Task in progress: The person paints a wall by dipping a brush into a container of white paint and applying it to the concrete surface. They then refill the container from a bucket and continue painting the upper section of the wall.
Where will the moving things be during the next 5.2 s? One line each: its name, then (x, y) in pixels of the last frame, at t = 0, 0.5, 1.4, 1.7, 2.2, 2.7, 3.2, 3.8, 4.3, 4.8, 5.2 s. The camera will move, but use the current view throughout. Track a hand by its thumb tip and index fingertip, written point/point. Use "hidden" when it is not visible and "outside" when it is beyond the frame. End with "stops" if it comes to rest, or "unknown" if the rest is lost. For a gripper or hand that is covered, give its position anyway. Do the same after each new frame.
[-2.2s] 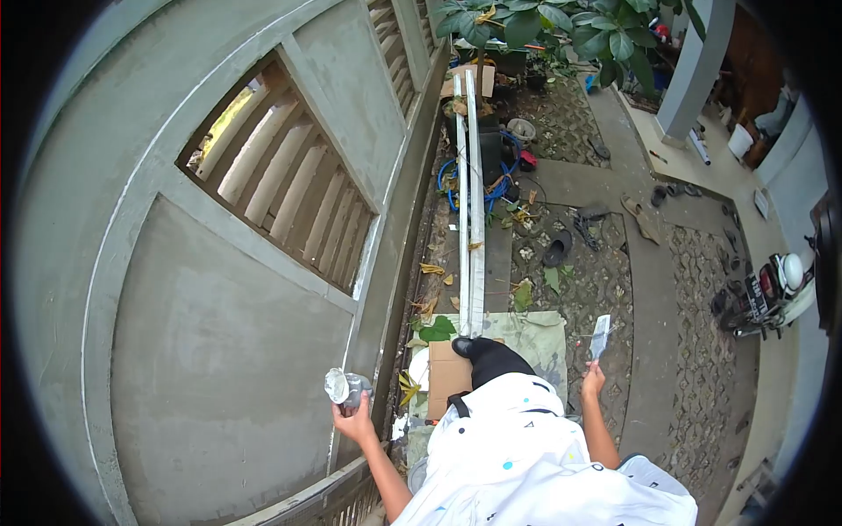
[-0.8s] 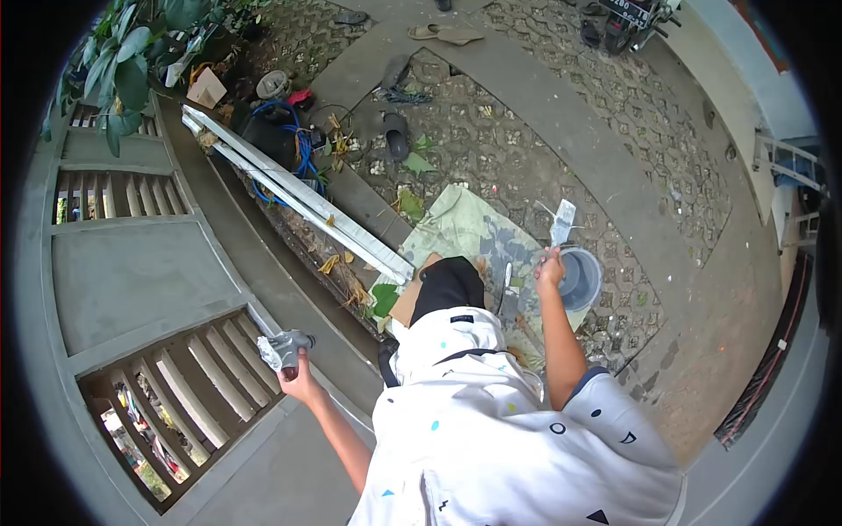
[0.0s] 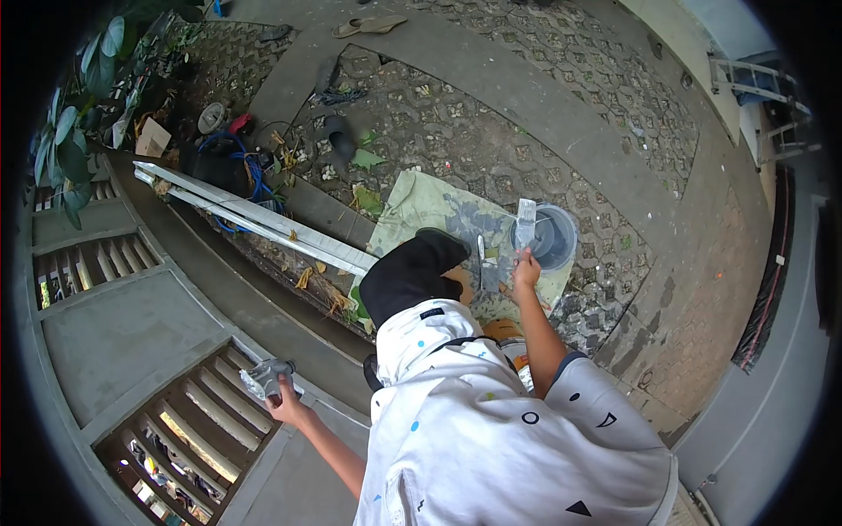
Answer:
flat paintbrush: (525, 230) (578, 184) (606, 127) (542, 114) (415, 108) (433, 64) (472, 10) (579, 35) (706, 95) (704, 93) (686, 90)
cut plastic bottle paint cup: (267, 380) (243, 214) outside outside (673, 41) (688, 132) (683, 158) (692, 164) (726, 167) (698, 146) (688, 151)
left hand: (277, 377)/(270, 379) (259, 213)/(239, 213) outside outside (662, 38)/(678, 44) (676, 121)/(692, 138) (674, 139)/(682, 165) (689, 146)/(698, 173) (717, 159)/(740, 180) (687, 139)/(715, 152) (677, 140)/(708, 161)
right hand: (528, 246)/(513, 252) (570, 199)/(559, 199) (590, 127)/(579, 126) (570, 163)/(562, 160) (424, 92)/(431, 96) (443, 52)/(447, 57) (481, 28)/(478, 29) (588, 20)/(569, 16) (692, 52)/(682, 60) (685, 61)/(682, 72) (660, 55)/(660, 71)

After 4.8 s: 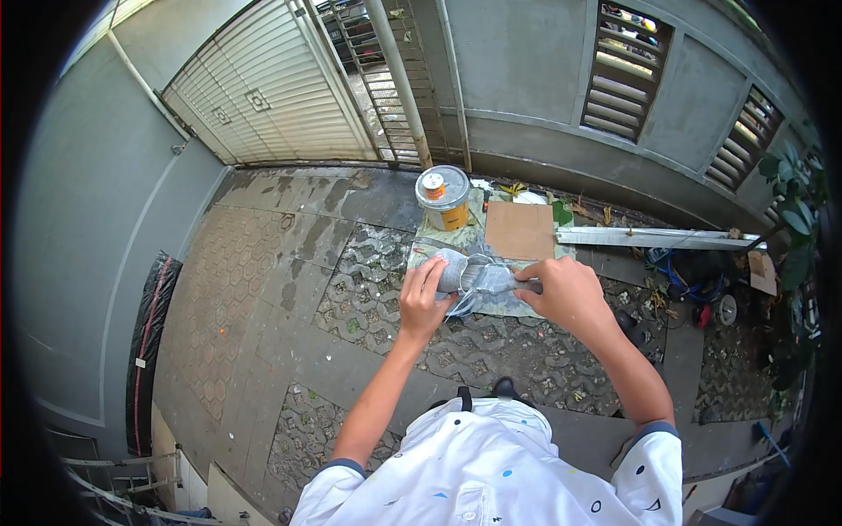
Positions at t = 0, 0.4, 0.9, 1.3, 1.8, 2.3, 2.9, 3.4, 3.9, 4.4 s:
flat paintbrush: (495, 277) (517, 267) (524, 263) (495, 260) (485, 286) (474, 314) (466, 302) (549, 225) (580, 166) (552, 74)
cut plastic bottle paint cup: (454, 272) (462, 267) (479, 262) (450, 256) (453, 272) (444, 294) (433, 292) (497, 237) (539, 174) (530, 82)
left hand: (450, 292)/(444, 263) (463, 286)/(447, 258) (481, 279)/(461, 253) (459, 272)/(435, 246) (455, 290)/(438, 262) (446, 311)/(434, 281) (436, 306)/(422, 281) (506, 249)/(486, 231) (546, 184)/(529, 167) (533, 90)/(523, 78)
right hand: (524, 293)/(526, 279) (545, 286)/(543, 269) (552, 282)/(553, 268) (525, 285)/(530, 266) (506, 317)/(516, 299) (491, 347)/(503, 328) (485, 329)/(491, 313) (570, 243)/(571, 234) (602, 183)/(600, 174) (570, 81)/(570, 75)

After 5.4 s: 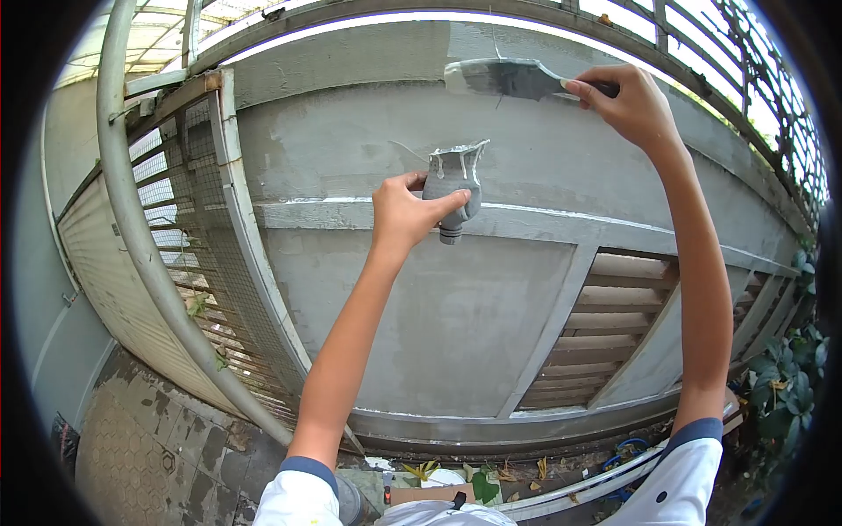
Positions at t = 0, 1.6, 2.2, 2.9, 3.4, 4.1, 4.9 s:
flat paintbrush: (521, 79) (435, 25) (596, 31) (613, 74) (513, 67) (678, 117) (701, 120)
cut plastic bottle paint cup: (453, 187) (365, 397) (386, 397) (379, 397) (384, 404) (394, 398) (425, 396)
left hand: (464, 196)/(429, 182) (372, 410)/(356, 397) (392, 411)/(372, 397) (387, 409)/(368, 397) (392, 414)/(373, 402) (402, 413)/(383, 397) (430, 406)/(414, 394)
right hand: (568, 87)/(578, 90) outside/(535, 6) (635, 27)/(652, 51) (648, 82)/(659, 91) (551, 74)/(570, 79) (691, 115)/(703, 116) (717, 132)/(728, 138)

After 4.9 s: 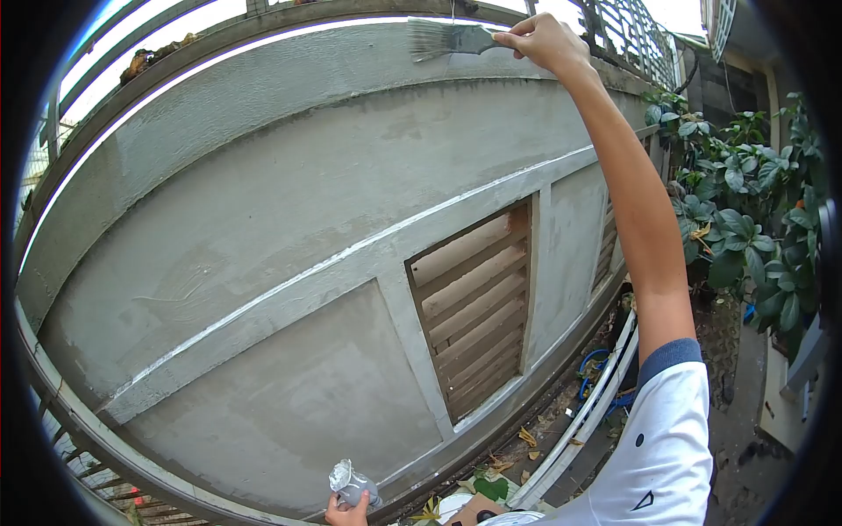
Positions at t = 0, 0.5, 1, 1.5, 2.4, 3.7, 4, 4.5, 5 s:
flat paintbrush: (466, 39) (555, 62) (533, 56) (527, 117) (444, 418) (530, 387) (612, 411) (618, 411) (579, 397)
cut plastic bottle paint cup: (353, 485) (367, 479) (367, 485) (384, 463) (406, 426) (472, 391) (553, 402) (558, 402) (518, 393)
left hand: (364, 492)/(343, 489) (379, 487)/(361, 486) (377, 492)/(360, 490) (396, 475)/(370, 464) (407, 441)/(394, 421) (483, 407)/(457, 382) (555, 419)/(541, 391) (561, 418)/(548, 390) (522, 409)/(504, 386)
right hand: (493, 39)/(512, 40) (568, 64)/(582, 65) (544, 63)/(547, 68) (562, 129)/(571, 130) (470, 410)/(482, 406) (564, 388)/(570, 385) (636, 420)/(643, 419) (642, 421)/(648, 419) (602, 410)/(611, 401)

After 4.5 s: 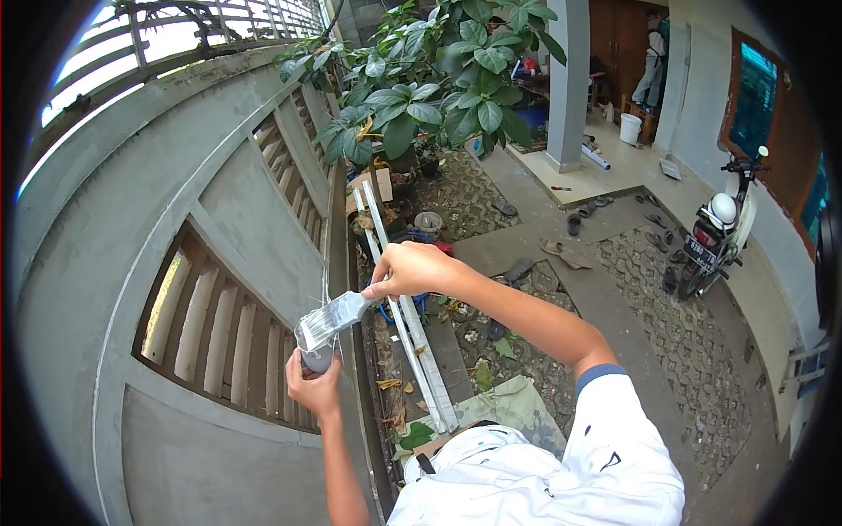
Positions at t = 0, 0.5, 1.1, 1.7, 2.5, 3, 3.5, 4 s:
flat paintbrush: (345, 310) (306, 330) (174, 268) (123, 119) (162, 97) (127, 92) (140, 102) (166, 96)
cut plastic bottle paint cup: (316, 347) (287, 369) (180, 348) (222, 466) (291, 512) (293, 511) outside (306, 523)
left hand: (332, 355)/(299, 347) (303, 377)/(273, 375) (196, 351)/(164, 360) (241, 462)/(221, 473) (302, 506)/(294, 522) (301, 503)/(295, 520) (315, 521)/outside (314, 518)/outside
right hand: (370, 298)/(382, 291) (331, 322)/(340, 309) (196, 249)/(209, 239) (141, 108)/(149, 101) (172, 91)/(179, 87) (144, 82)/(156, 69) (154, 97)/(163, 89) (174, 92)/(184, 87)

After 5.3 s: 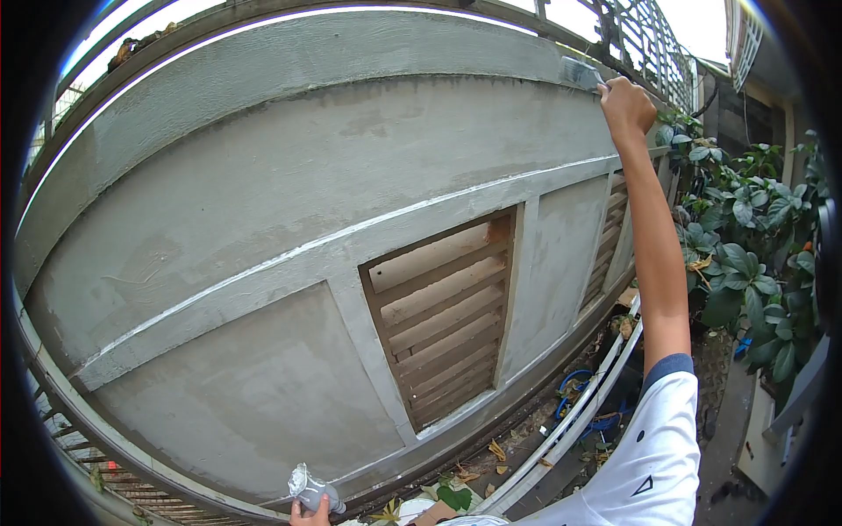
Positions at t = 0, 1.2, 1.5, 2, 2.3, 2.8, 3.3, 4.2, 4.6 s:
flat paintbrush: (587, 79) (600, 112) (556, 98) (531, 84) (529, 89) (591, 92) (507, 45) (503, 26) (556, 34)
left hand: (323, 498)/(304, 495) (319, 504)/(306, 501) (319, 502)/(306, 499) (333, 486)/(320, 483) (324, 495)/(311, 494) (320, 501)/(303, 501) stops
right hand: (602, 85)/(614, 96) (613, 117)/(618, 121) (569, 102)/(570, 107) (568, 80)/(574, 80) (555, 94)/(563, 95) (609, 97)/(616, 99) (520, 47)/(532, 54) (529, 32)/(537, 33) (576, 39)/(591, 50)

